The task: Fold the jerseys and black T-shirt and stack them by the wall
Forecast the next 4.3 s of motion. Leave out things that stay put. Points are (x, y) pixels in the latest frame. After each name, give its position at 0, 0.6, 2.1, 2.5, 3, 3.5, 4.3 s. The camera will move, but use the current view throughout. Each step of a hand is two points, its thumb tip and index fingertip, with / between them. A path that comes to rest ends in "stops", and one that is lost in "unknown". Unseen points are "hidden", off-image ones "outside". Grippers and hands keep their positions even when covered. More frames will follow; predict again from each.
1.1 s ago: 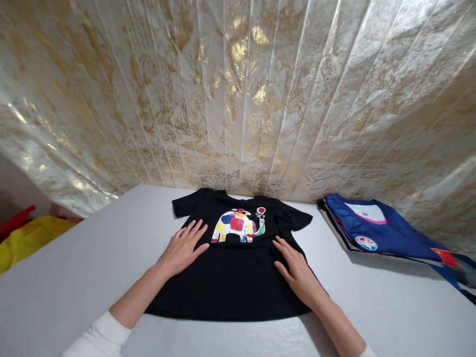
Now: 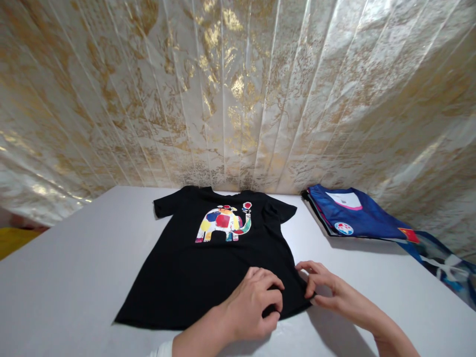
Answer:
black T-shirt with elephant print: (220, 246) (219, 244) (223, 247) (221, 255) (221, 262) (223, 263) (220, 278)
left hand: (277, 315)/(280, 315) (275, 308)/(288, 300) (205, 263)/(208, 241) (194, 285)/(193, 255) (214, 316)/(222, 277) (213, 307)/(226, 278) (211, 339)/(226, 306)
right hand: (314, 299)/(310, 302) (294, 238)/(294, 244) (254, 281)/(257, 251) (267, 295)/(271, 262) (230, 304)/(228, 265) (263, 273)/(262, 247) (240, 292)/(233, 260)

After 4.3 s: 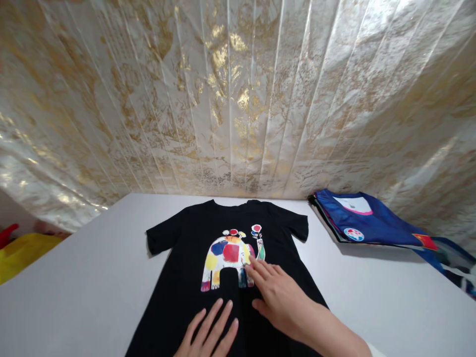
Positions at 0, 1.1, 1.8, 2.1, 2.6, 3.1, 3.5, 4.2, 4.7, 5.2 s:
black T-shirt with elephant print: (230, 283) (232, 255) stops
left hand: (223, 344)/(237, 311) (208, 197)/(205, 195) (209, 209)/(209, 209) (208, 206)/(204, 207) (207, 199)/(204, 201) (214, 202)/(208, 204) (212, 203)/(205, 206) (209, 206)/(205, 203) (204, 198)/(202, 198) (210, 196)/(207, 199)
right hand: (250, 296)/(242, 264) (268, 222)/(270, 213) (265, 194)/(264, 203) (266, 201)/(268, 208) (267, 196)/(266, 198) (267, 205)/(267, 205) (267, 200)/(266, 199) (267, 197)/(267, 197) stops

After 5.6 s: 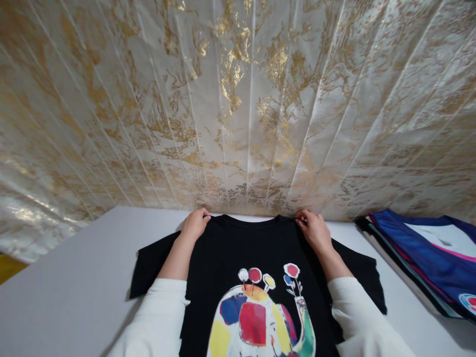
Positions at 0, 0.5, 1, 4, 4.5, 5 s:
black T-shirt with elephant print: (252, 313) (254, 309) (260, 312) (273, 329) (269, 310) (264, 299)
right hand: (298, 220)/(296, 220) (292, 220)/(286, 215) (259, 253)/(260, 231) (310, 303)/(301, 265) (332, 310)/(322, 270) (274, 304)/(260, 264)

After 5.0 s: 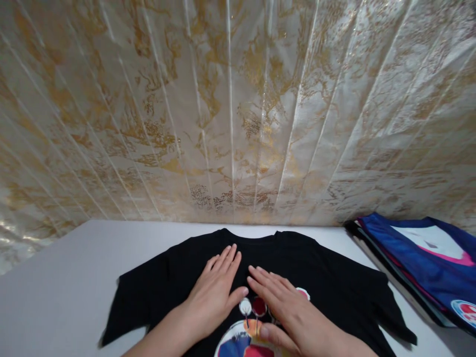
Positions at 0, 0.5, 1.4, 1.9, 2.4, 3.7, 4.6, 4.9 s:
black T-shirt with elephant print: (251, 322) (256, 324) (257, 324) (255, 329) stops
left hand: (246, 288)/(242, 256) (218, 254)/(219, 234) (191, 300)/(195, 297) (198, 289)/(191, 297) (213, 259)/(207, 264) (206, 247)/(208, 254) (218, 259)/(219, 265) (224, 273)/(226, 279)
right hand: (261, 328)/(247, 280) (302, 252)/(299, 234) (302, 253)/(298, 235) (287, 271)/(282, 241) (270, 295)/(263, 259) (270, 288)/(261, 260) stops

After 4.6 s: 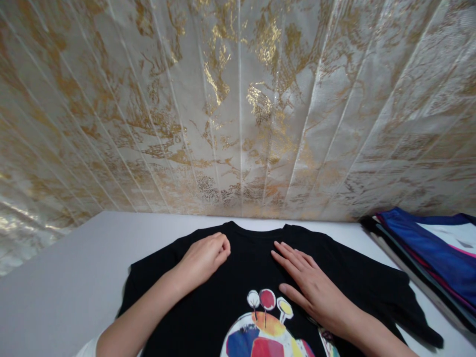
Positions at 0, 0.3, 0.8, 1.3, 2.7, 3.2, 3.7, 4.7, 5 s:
left hand: (226, 252)/(227, 258) (233, 267)/(234, 272) (234, 263)/(235, 270) (237, 281)/(237, 290) (231, 272)/(231, 281) (234, 274)/(234, 283) (198, 234)/(204, 225) (236, 261)/(233, 237) (294, 270)/(295, 267)

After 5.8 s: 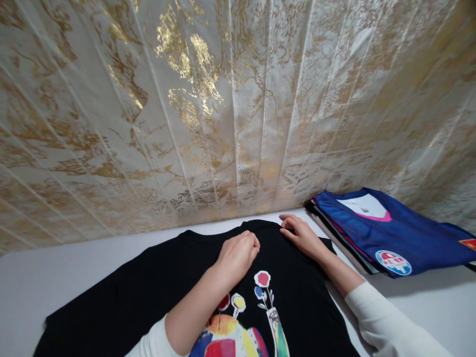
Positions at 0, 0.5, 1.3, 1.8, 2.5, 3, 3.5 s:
left hand: (255, 249)/(257, 251) (251, 239)/(252, 242) (250, 245)/(252, 249) (245, 233)/(246, 237) (275, 246)/(277, 246) (243, 246)/(244, 252) (237, 282)/(241, 254)
right hand: (282, 230)/(283, 231) (281, 229)/(283, 231) (282, 228)/(283, 231) (281, 228)/(283, 231) (282, 228)/(283, 230) (281, 227)/(283, 231) (285, 239)/(279, 230)

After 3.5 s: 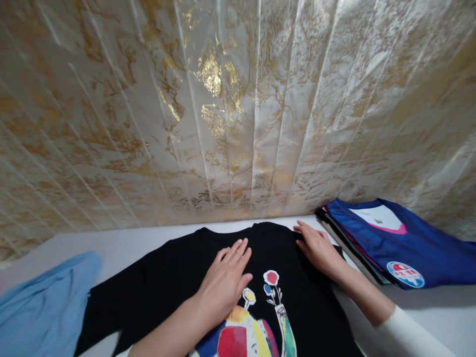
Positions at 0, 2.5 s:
black T-shirt with elephant print: (234, 321) (237, 350)
left hand: (249, 275)/(253, 251) outside
right hand: (295, 241)/(289, 232) (310, 252)/(310, 247)

